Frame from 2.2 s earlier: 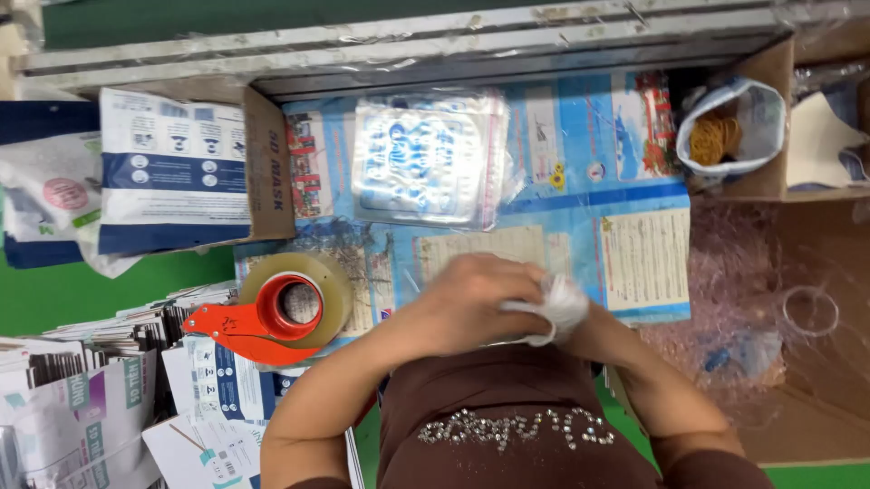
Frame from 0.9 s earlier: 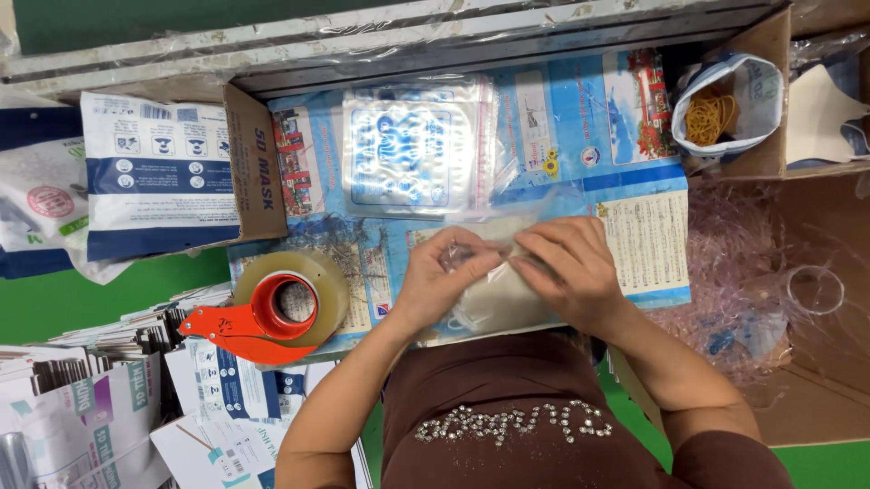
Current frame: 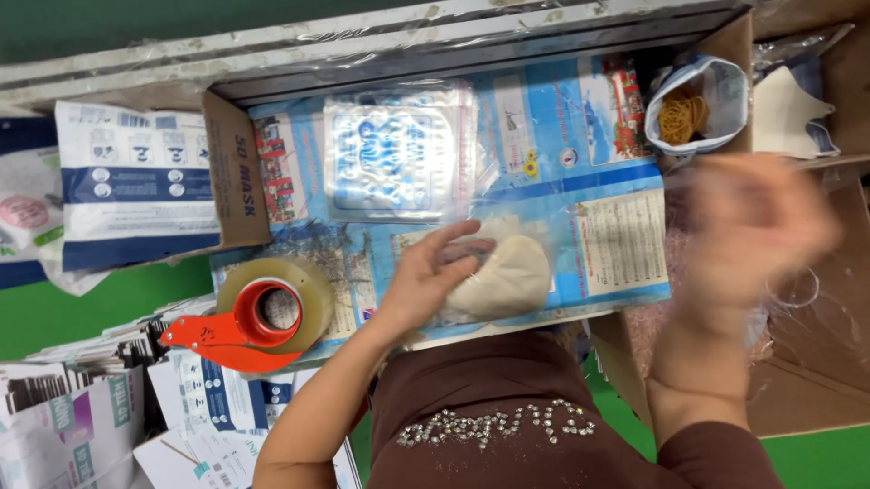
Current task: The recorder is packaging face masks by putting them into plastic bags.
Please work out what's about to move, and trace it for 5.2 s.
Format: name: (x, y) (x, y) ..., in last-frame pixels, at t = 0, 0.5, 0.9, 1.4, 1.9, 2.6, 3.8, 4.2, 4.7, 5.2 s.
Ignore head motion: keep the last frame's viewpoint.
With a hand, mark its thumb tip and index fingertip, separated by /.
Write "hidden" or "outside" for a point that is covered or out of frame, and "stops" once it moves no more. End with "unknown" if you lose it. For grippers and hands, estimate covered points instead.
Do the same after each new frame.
stack of cream face masks: (506, 277) (591, 298) (550, 340) (531, 324) (366, 98) outside outside outside hidden hidden
clear plastic bag: (500, 269) (585, 289) (543, 332) (528, 319) (370, 95) outside outside outside hidden hidden
stack of cream face masks: hidden hidden hidden hidden outside outside outside outside (472, 202) (594, 263)
left hand: (475, 266)/(470, 223) (505, 262)/(516, 238) (487, 289)/(510, 271) (458, 316)/(464, 312) (355, 129)/(340, 110) (541, 262)/(548, 254) (540, 257)/(546, 252) (543, 258)/(549, 252) (471, 219)/(461, 191) (397, 261)/(448, 225)
right hand: (713, 175)/(704, 167) (697, 299)/(709, 292) (564, 294)/(554, 278) (565, 316)/(557, 293) (601, 210)/(604, 197) (562, 210)/(565, 201) outside outside (525, 247)/(532, 174) (553, 259)/(534, 232)

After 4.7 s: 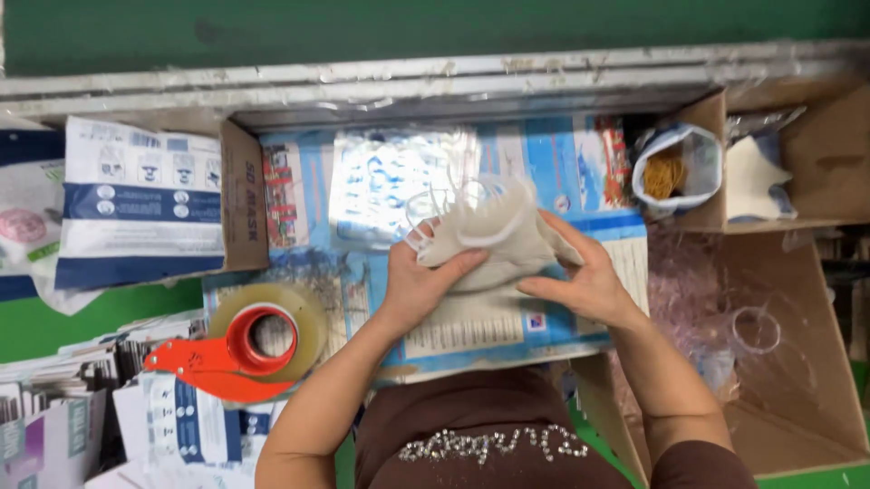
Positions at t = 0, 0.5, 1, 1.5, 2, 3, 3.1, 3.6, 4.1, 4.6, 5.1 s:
stack of cream face masks: (489, 242) (595, 298) (497, 312) (503, 346) (510, 329) (508, 242) (519, 250) (512, 323) (504, 311) (518, 352) (510, 319)
clear plastic bag: hidden hidden hidden hidden (409, 192) (438, 228) (438, 233) (489, 338) (503, 315) (507, 328) (503, 304)
left hand: (475, 256)/(465, 228) (407, 295)/(449, 261) (489, 344)/(492, 311) (489, 349)/(504, 313) (503, 328)/(513, 305) (481, 277)/(483, 266) (478, 285)/(478, 273) (525, 360)/(532, 320) (511, 310)/(495, 299) (510, 318)/(509, 275) (491, 308)/(485, 245)
right hand: (526, 283)/(532, 215) (552, 295)/(531, 269) (490, 327)/(495, 280) (497, 326)/(494, 285) (493, 310)/(491, 275) (495, 259)/(492, 240) (494, 271)/(495, 257) (489, 355)/(479, 346) (515, 309)/(518, 298) (521, 282)/(526, 262) (538, 256)/(546, 246)

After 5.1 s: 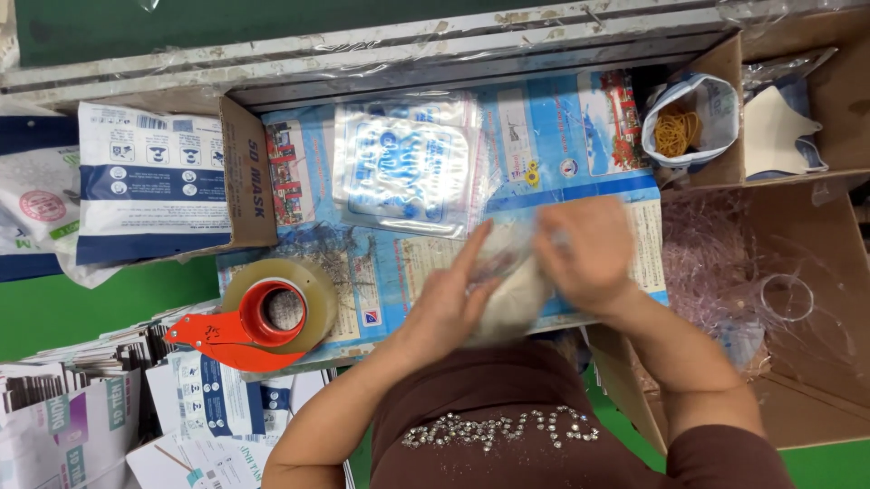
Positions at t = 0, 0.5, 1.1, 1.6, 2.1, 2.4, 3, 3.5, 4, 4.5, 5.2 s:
stack of cream face masks: (508, 292) (540, 294) (540, 337) (541, 314) outside outside outside outside outside outside hidden
clear plastic bag: (506, 278) (519, 288) (528, 336) (529, 314) outside outside outside outside outside outside hidden
stack of cream face masks: hidden hidden hidden hidden outside outside outside outside outside outside (468, 175)
left hand: (494, 283)/(486, 219) (486, 267)/(501, 248) (473, 300)/(494, 288) (465, 321)/(461, 314) (344, 86)/(328, 56) (545, 260)/(555, 253) (549, 265)/(559, 260) (510, 229)/(514, 220) (524, 243)/(531, 236) (521, 244)/(529, 240) (474, 205)/(467, 171)
right hand: (540, 228)/(547, 217) (687, 323)/(690, 327) (566, 293)/(559, 284) (572, 289)/(579, 276) (558, 205)/(559, 194) (566, 189)/(570, 177) (568, 193)/(573, 186) (566, 197)/(570, 189) (552, 187)/(564, 166) outside (530, 213)/(530, 166)

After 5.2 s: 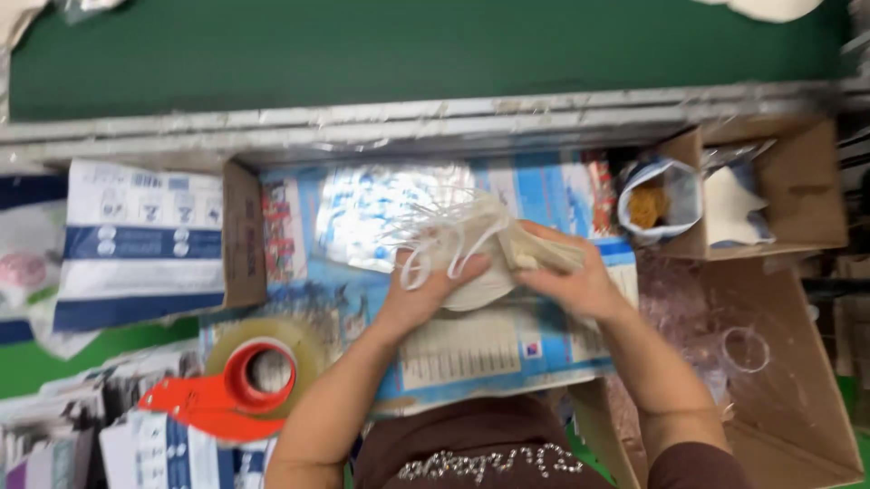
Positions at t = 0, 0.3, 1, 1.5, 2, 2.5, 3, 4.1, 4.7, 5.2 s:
stack of cream face masks: (483, 251) (489, 325) (486, 333) (493, 370) (503, 329) (491, 377) (490, 227) (524, 368) (494, 382) (503, 406)
clear plastic bag: hidden hidden hidden hidden hidden (388, 222) (385, 220) (481, 374) (492, 369) (493, 366)
left hand: (474, 270)/(464, 236) (479, 348)/(463, 283) (479, 381)/(477, 322) (469, 371)/(470, 334) (479, 389)/(485, 349) (487, 375)/(493, 341) (423, 233)/(414, 219) (509, 378)/(504, 350) (502, 360)/(489, 350) (489, 350)/(489, 312)
right hand: (524, 275)/(522, 231) (489, 343)/(498, 274) (480, 348)/(484, 303) (485, 356)/(489, 322) (509, 359)/(510, 338) (490, 363)/(489, 322) (472, 252)/(470, 233) (494, 376)/(487, 361) (498, 364)/(490, 349) (505, 318)/(508, 303)

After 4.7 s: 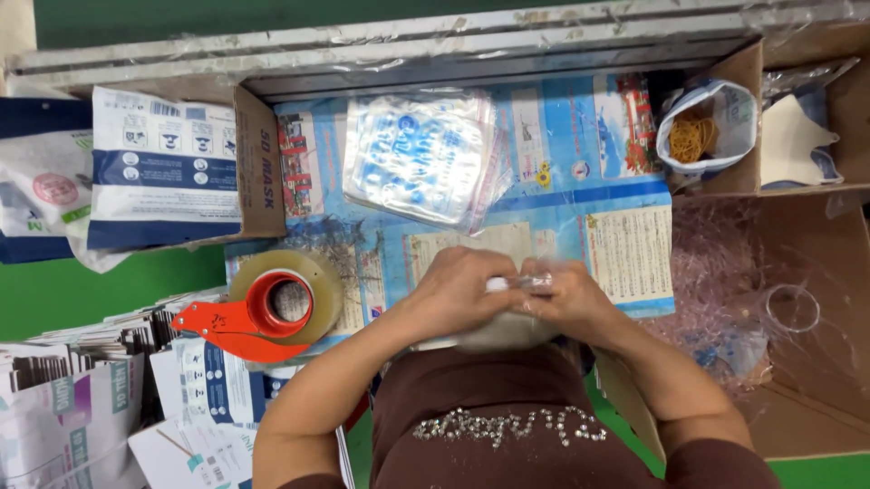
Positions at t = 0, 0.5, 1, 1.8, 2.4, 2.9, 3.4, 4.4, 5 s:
stack of cream face masks: (510, 310) (515, 325) (513, 325) (572, 329) (552, 329) (377, 6) outside stops
clear plastic bag: (513, 307) (512, 300) (512, 303) (550, 315) (534, 327) (361, 15) outside stops
left hand: (524, 299)/(511, 289) (509, 287)/(512, 250) (512, 296)/(506, 224) (532, 284)/(551, 260) (471, 310)/(475, 304) (360, 114)/(339, 98) (553, 270)/(558, 258) stops
right hand: (520, 304)/(513, 290) (528, 252)/(531, 235) (529, 230)/(533, 221) (606, 311)/(598, 266) (596, 291)/(583, 284) (572, 234)/(567, 223) (561, 229)/(559, 219) (569, 167)/(587, 139) outside

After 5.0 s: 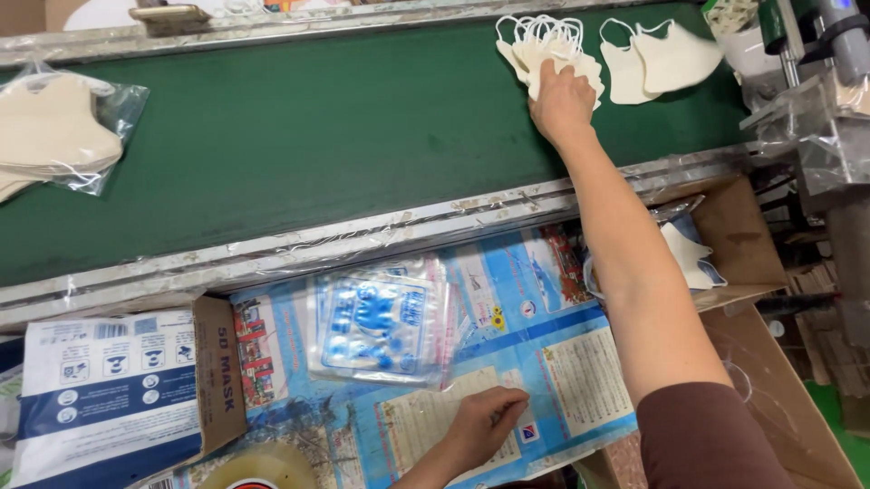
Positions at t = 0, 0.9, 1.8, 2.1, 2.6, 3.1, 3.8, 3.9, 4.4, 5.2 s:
stack of cream face masks: (551, 62) (479, 393) (504, 482) outside (481, 343) (491, 375) (504, 448) (497, 451) (500, 456) outside
clear plastic bag: hidden hidden hidden (378, 349) (384, 353) (410, 375) (487, 463) (491, 468) (500, 444) (490, 468)
left hand: (520, 407)/(522, 399) (493, 439)/(454, 361) (493, 479)/(494, 446) outside/(508, 475) (416, 356)/(414, 349) (462, 424)/(462, 411) outside/(493, 431) (506, 482)/(484, 441) (481, 455)/(476, 442) (481, 457)/(465, 394)
right hand: (533, 102)/(550, 70) (484, 423)/(481, 379) (489, 456)/(482, 426) (492, 473)/(478, 412) (465, 368)/(461, 352) (479, 403)/(464, 379) (489, 464)/(474, 434) (502, 486)/(478, 454) (520, 427)/(514, 422) (491, 422)/(492, 411)

